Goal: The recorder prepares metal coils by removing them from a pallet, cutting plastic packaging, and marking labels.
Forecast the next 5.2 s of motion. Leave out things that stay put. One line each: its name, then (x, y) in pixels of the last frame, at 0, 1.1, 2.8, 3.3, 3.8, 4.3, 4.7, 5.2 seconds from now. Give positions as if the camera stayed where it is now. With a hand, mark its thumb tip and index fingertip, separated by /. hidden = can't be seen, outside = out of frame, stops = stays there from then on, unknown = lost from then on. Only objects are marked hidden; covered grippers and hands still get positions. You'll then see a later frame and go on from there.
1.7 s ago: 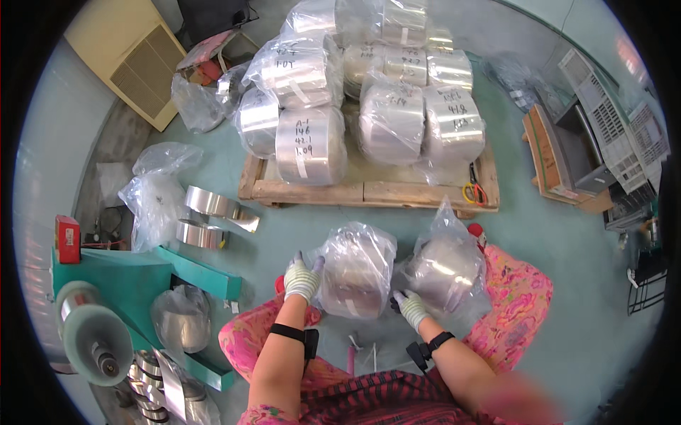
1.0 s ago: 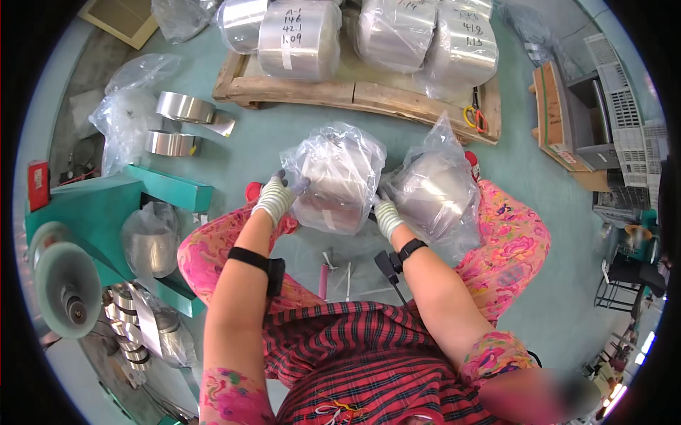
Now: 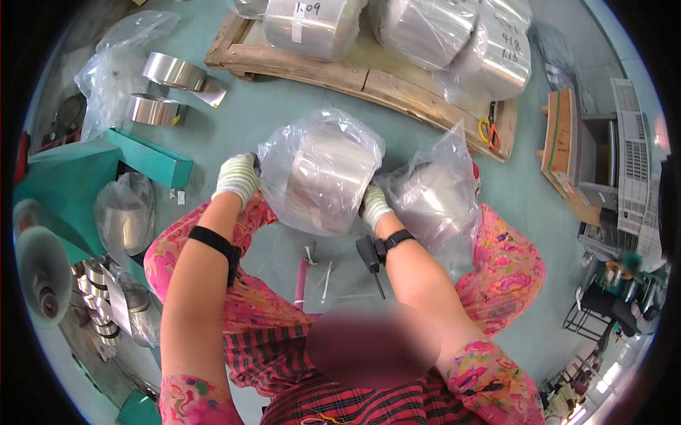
wide silver metal coil: (328, 178) (313, 190) (313, 190) (313, 183) (310, 182) (317, 178) stops
clear plastic bag: (321, 170) (309, 193) (296, 175) (291, 174) (287, 168) stops
left hand: (243, 175)/(241, 171) (388, 284)/(381, 259) (295, 203)/(293, 202) (297, 206)/(290, 207) (322, 228)/(318, 224) (336, 225)/(331, 225) stops
right hand: (340, 186)/(334, 177) (378, 236)/(373, 215) (280, 168)/(287, 158) (338, 218)/(326, 194) (325, 209)/(317, 203) stops

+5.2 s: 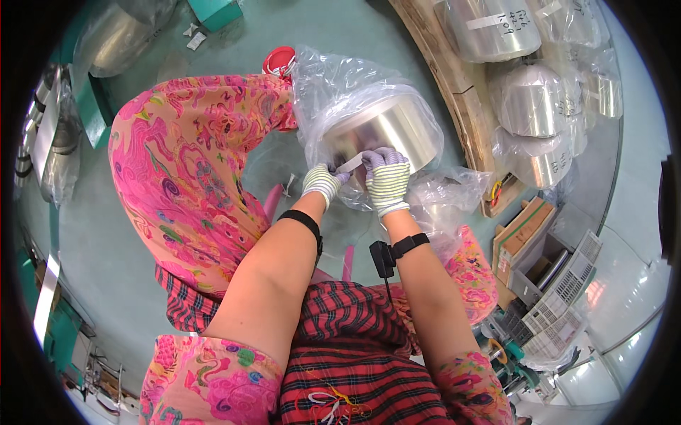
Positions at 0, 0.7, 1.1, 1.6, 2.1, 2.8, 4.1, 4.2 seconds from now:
strip of white tape: (350, 164) (352, 163) (351, 163) (353, 163) (348, 170) hidden (313, 214) (316, 213)
scissors with yellow and red handles: (495, 191) (495, 191) (495, 191) (495, 191) (495, 191) (495, 191) (482, 179) (486, 185)
left hand: (347, 176)/(332, 172) (349, 177)/(333, 172) (349, 175)/(332, 170) (347, 164)/(338, 168) (352, 151)/(340, 158) (377, 155)/(366, 149) (341, 180)/(337, 175) (339, 184)/(334, 178)
right hand: (368, 161)/(367, 150) (370, 158)/(369, 149) (366, 159)/(369, 151) (366, 160)/(368, 151) (354, 184)/(353, 181) (348, 210)/(356, 207) (487, 186)/(487, 191) (488, 186)/(488, 191)

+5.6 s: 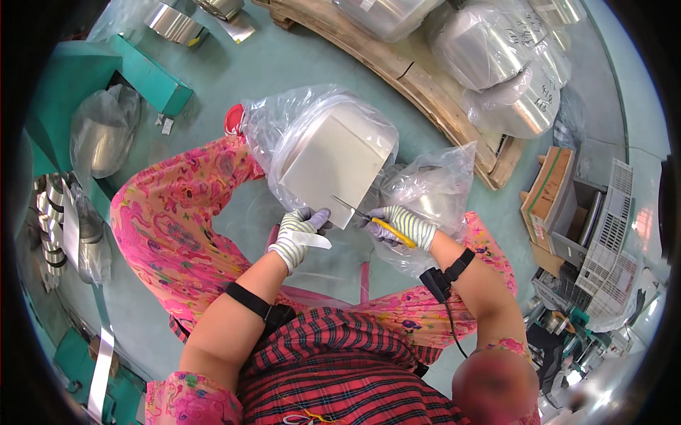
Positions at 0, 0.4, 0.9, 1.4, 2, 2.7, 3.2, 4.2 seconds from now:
strip of white tape: (309, 240) (308, 239) (304, 237) (303, 239) (298, 232) (290, 234) (293, 238) (332, 237)
scissors with yellow and red handles: (378, 222) (376, 218) (384, 224) (374, 210) (355, 199) (355, 200) (360, 198) (381, 188)
rectangular metal sample strip: hidden hidden (321, 199) (322, 199) (316, 197) (317, 204) (325, 210) (335, 226)
left hand: (328, 211)/(328, 217) (326, 212)/(325, 214) (330, 211)/(329, 213) (332, 211)/(331, 214) (317, 196)/(318, 198) (311, 195)/(311, 196) (318, 202)/(319, 206) (320, 231)/(320, 221)
right hand: (371, 211)/(364, 225) (366, 213)/(366, 227) (376, 231)/(369, 199) (357, 210)/(350, 205) (337, 195)/(343, 212) (329, 195)/(333, 207) (351, 180)/(342, 193) (362, 185)/(383, 168)

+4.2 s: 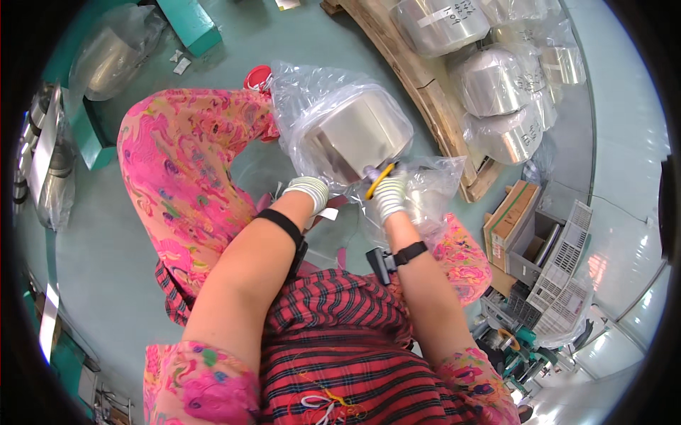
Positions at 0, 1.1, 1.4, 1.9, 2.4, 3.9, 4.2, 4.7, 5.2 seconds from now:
clear plastic bag: (329, 108) (329, 108) (329, 108) (329, 108) (329, 108) (329, 108) (329, 108) (371, 141) (396, 141)
strip of white tape: (328, 214) (368, 160) (364, 147) (357, 167) (340, 175) (345, 164) stops
scissors with yellow and red handles: (381, 177) (400, 159) (385, 142) (366, 160) (351, 165) (380, 176) (414, 175) (440, 186) (475, 241)
rectangular metal sample strip: (334, 203) (329, 143) (308, 135) (329, 142) (330, 135) (305, 148) (310, 145) (387, 229) (356, 211)
left hand: (320, 205)/(319, 196) (317, 129)/(316, 126) (300, 122)/(305, 120) (332, 133)/(322, 134) (331, 139)/(321, 136) (305, 143)/(297, 135) (304, 143)/(300, 137) (388, 227)/(391, 212) (353, 213)/(350, 203)
right hand: (366, 170)/(387, 160) (378, 169)/(394, 148) (369, 153)/(379, 131) (367, 167)/(365, 149) (357, 173)/(348, 161) (364, 178)/(380, 155) (395, 172)/(412, 163) (429, 177)/(441, 175) (474, 235)/(474, 231)

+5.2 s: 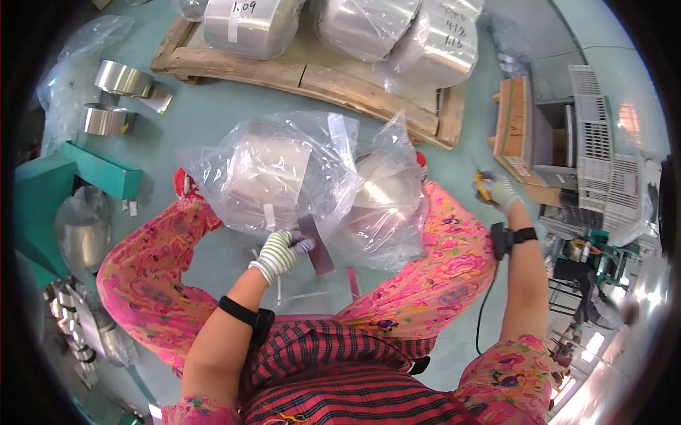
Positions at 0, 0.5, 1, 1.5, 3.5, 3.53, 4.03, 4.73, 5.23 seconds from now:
rectangular metal sample strip: (315, 244) (308, 221) (334, 193) (330, 164) (274, 219) (274, 219) (268, 226) (290, 132) (287, 157)
left hand: (311, 249)/(307, 240) (301, 213)/(302, 211) (329, 183)/(330, 187) (238, 142)/(230, 135) (253, 226)/(263, 225) (254, 226)/(266, 225) (258, 224)/(269, 223) (261, 145)/(255, 158) (255, 160)/(249, 170)
right hand: (476, 182)/(476, 175) (490, 210)/(491, 210) (354, 235)/(355, 211) (328, 165)/(323, 164) (301, 228)/(299, 217) (302, 229)/(299, 217) (292, 223)/(300, 209) (299, 146)/(294, 147) (294, 178)/(296, 181)

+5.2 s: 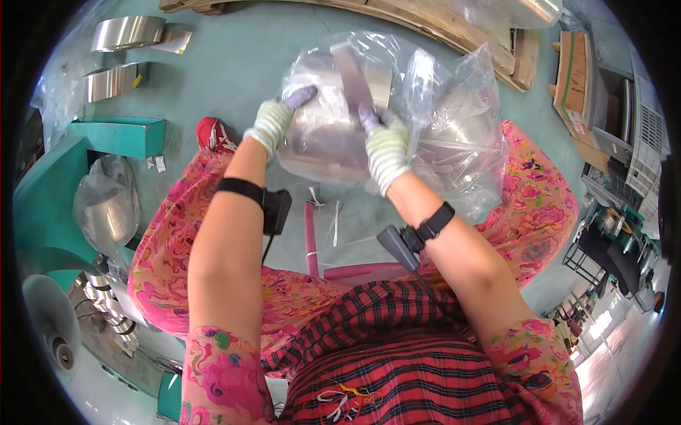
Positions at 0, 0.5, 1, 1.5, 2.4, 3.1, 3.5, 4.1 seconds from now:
wide silver metal coil: (332, 122) (311, 189) (322, 183) (331, 191) stops
clear plastic bag: (351, 113) (334, 180) (330, 185) (346, 200) stops
rectangular metal sample strip: (354, 85) (322, 260) (340, 235) (333, 202) (368, 195) (492, 169) (493, 225) (487, 283)
black marker pen: hidden hidden hidden hidden (555, 55) (650, 193) (543, 318) (530, 304)
left hand: (312, 90)/(299, 101) (247, 153)/(261, 159) (317, 180)/(318, 157) (298, 175)/(301, 170) (368, 187)/(361, 205) (502, 177)/(484, 151) (495, 286)/(493, 274) (491, 287)/(486, 282)
right hand: (366, 110)/(364, 113) (366, 246)/(362, 236) (371, 222)/(364, 214) (364, 202)/(361, 199) (516, 61)/(513, 63) (609, 152)/(596, 146) (515, 289)/(510, 287) (506, 285)/(498, 282)

